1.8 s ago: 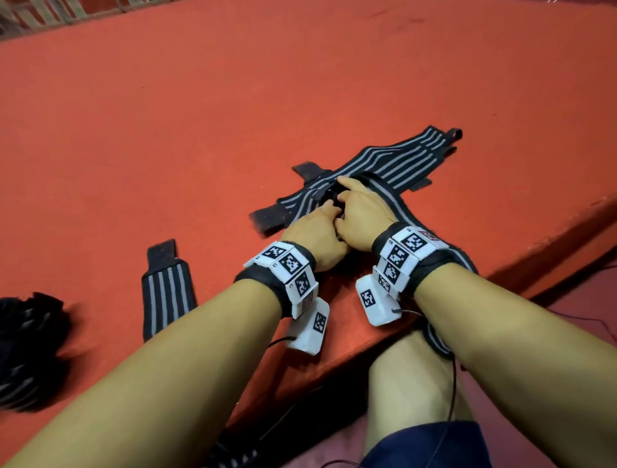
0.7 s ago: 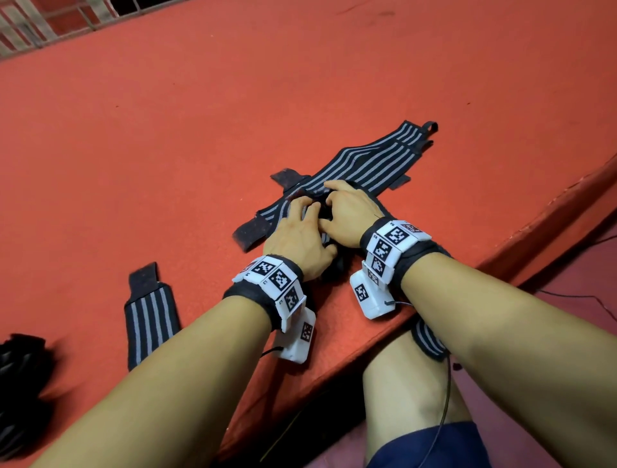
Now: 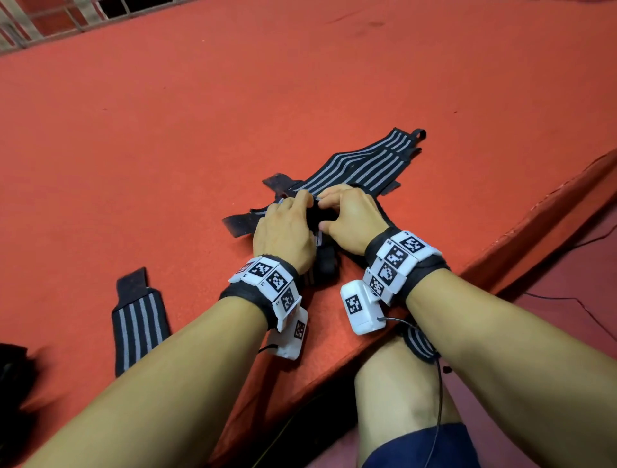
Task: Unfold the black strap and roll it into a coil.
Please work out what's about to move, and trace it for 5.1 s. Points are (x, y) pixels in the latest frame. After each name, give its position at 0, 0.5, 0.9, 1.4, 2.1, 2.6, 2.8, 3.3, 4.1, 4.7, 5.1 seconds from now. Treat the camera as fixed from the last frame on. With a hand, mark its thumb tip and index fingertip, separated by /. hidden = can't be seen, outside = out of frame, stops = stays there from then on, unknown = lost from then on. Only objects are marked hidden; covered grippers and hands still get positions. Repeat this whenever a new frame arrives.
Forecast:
black strap with grey stripes: (328, 214) (324, 214) (331, 226) (306, 255) outside (94, 453) (121, 400) (164, 379) (176, 379) (167, 396) (160, 433)
left hand: (309, 229)/(307, 209) (294, 222)/(309, 202) (309, 181)/(294, 159) (246, 139)/(218, 118) unknown
right hand: (324, 221)/(319, 205) (321, 220)/(325, 197) (317, 184)/(314, 179) (272, 113)/(277, 108) unknown

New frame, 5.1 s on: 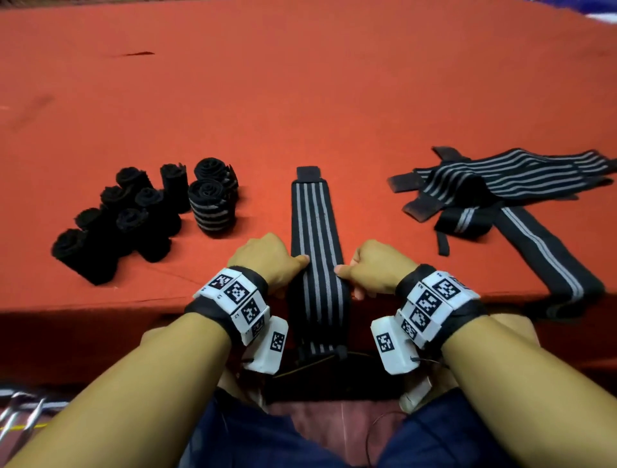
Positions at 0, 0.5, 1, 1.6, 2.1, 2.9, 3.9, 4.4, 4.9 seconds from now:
black strap with grey stripes: (318, 265) (315, 257) (327, 244) (314, 219) (316, 217) (315, 220) (313, 226) (318, 232) (320, 238)
left hand: (308, 252)/(279, 265) (310, 250)/(291, 271) (323, 263)/(324, 249) (308, 228)/(303, 219) (311, 222)/(311, 217) (315, 219)/(311, 210) (315, 236)/(305, 223) (322, 256)/(310, 228) (321, 240)/(316, 235)
right hand: (333, 265)/(353, 287) (322, 282)/(351, 290) (343, 223)/(345, 229) (332, 277)/(321, 247) (323, 250)/(317, 236) (322, 242)/(318, 227) (324, 242)/(322, 223) (323, 251)/(318, 222) (320, 268)/(318, 224)

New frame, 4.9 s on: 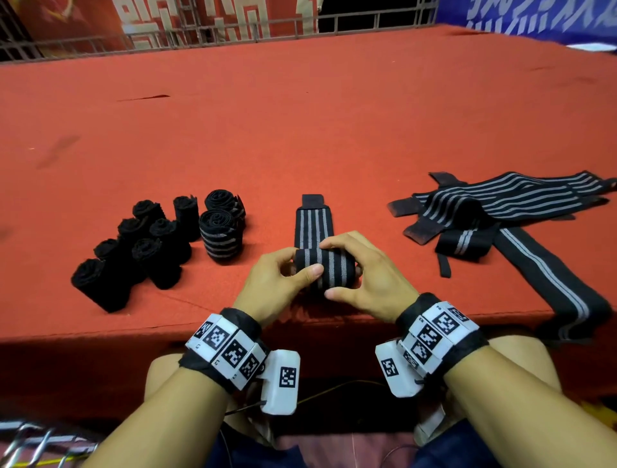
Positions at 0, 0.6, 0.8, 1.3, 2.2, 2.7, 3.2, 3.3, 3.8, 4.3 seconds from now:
left hand: (324, 264)/(319, 259) (324, 292)/(313, 267) (323, 293)/(315, 268) (320, 279)/(315, 275) (318, 263)/(312, 258) (316, 265)/(308, 245) (318, 267)/(316, 245) (323, 271)/(315, 245) (322, 269)/(310, 250) (316, 259)/(308, 254)
right hand: (324, 291)/(321, 249) (323, 286)/(322, 274) (322, 283)/(322, 271) (325, 278)/(319, 260) (324, 261)/(326, 259) (328, 256)/(324, 248) (325, 281)/(321, 243) (327, 287)/(320, 250) (327, 254)/(332, 248) (332, 251)/(335, 242)

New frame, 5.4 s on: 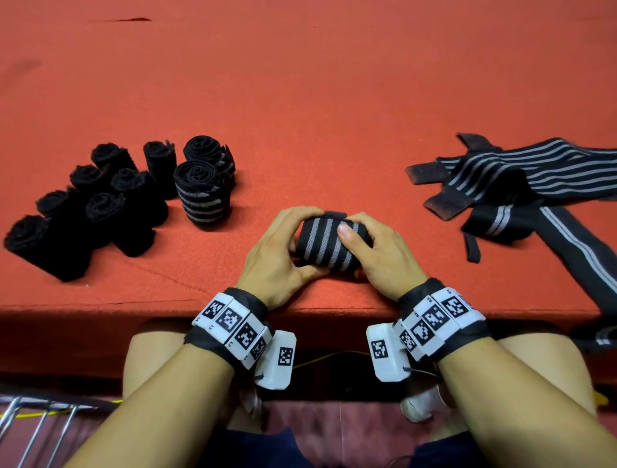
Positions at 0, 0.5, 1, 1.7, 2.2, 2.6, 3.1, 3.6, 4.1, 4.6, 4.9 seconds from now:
black strap with grey stripes: (330, 243) (332, 240) (321, 245) (321, 248) (319, 241) (320, 237) (315, 236) (315, 238) (249, 238) (174, 232) (180, 232)
left hand: (330, 270)/(321, 215) (339, 250)/(323, 230) (342, 281)/(319, 217) (340, 271)/(315, 229) (322, 240)/(308, 228) (328, 251)/(310, 224) (325, 246)/(311, 221) (313, 235)/(300, 207) (254, 265)/(229, 214) (199, 246)/(149, 229) (204, 252)/(156, 230)
right hand: (340, 226)/(335, 228) (346, 217)/(349, 227) (336, 209)/(360, 250) (340, 222)/(334, 241) (325, 246)/(324, 227) (313, 263)/(321, 225) (323, 254)/(334, 209) (323, 249)/(335, 212) (266, 243)/(269, 205) (199, 251)/(191, 222) (200, 263)/(199, 224)

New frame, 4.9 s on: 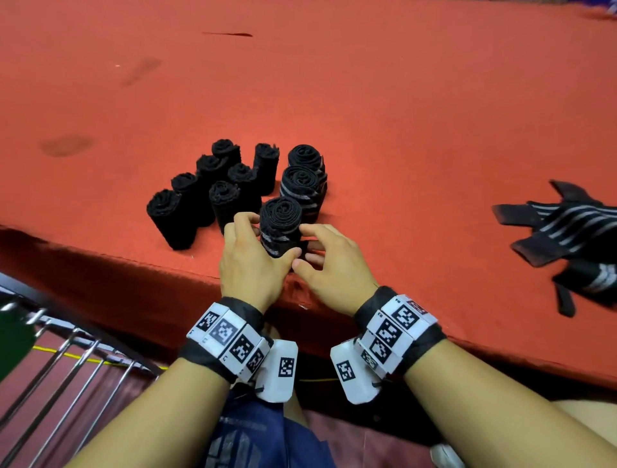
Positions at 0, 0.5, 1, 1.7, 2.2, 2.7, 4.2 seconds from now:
black strap with grey stripes: (281, 227) (295, 232) stops
black strap with centre double stripe: (598, 278) (598, 278) (598, 278) outside outside outside outside
left hand: (297, 248)/(262, 221) (327, 231)/(322, 211) (549, 261)/(551, 245) (566, 286)/(573, 280) (585, 295)/(587, 289) (575, 285)/(588, 280) outside
right hand: (296, 258)/(298, 223) (337, 246)/(337, 225) (547, 270)/(552, 248) (565, 299)/(580, 270) (606, 285)/(612, 282) (609, 287)/(597, 275) outside

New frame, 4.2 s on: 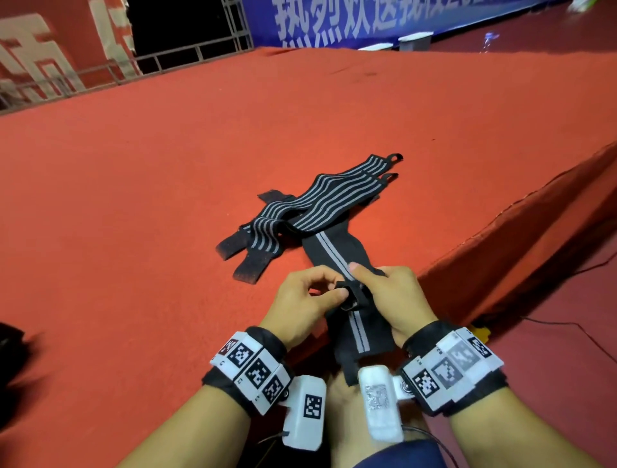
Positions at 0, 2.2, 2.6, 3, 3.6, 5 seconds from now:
black strap with centre double stripe: (342, 270) (53, 261) (77, 257) (87, 280) (82, 319) (146, 319)
left hand: (347, 291)/(343, 292) (106, 234)/(74, 199) (84, 274)/(70, 223) (103, 280)/(91, 247) (99, 290)/(84, 287) (187, 291)/(166, 310)
right hand: (345, 263)/(350, 288) (172, 263)/(188, 241) (217, 237)/(208, 239) (197, 237)/(220, 251) (194, 310)/(186, 274) (220, 312)/(192, 250)

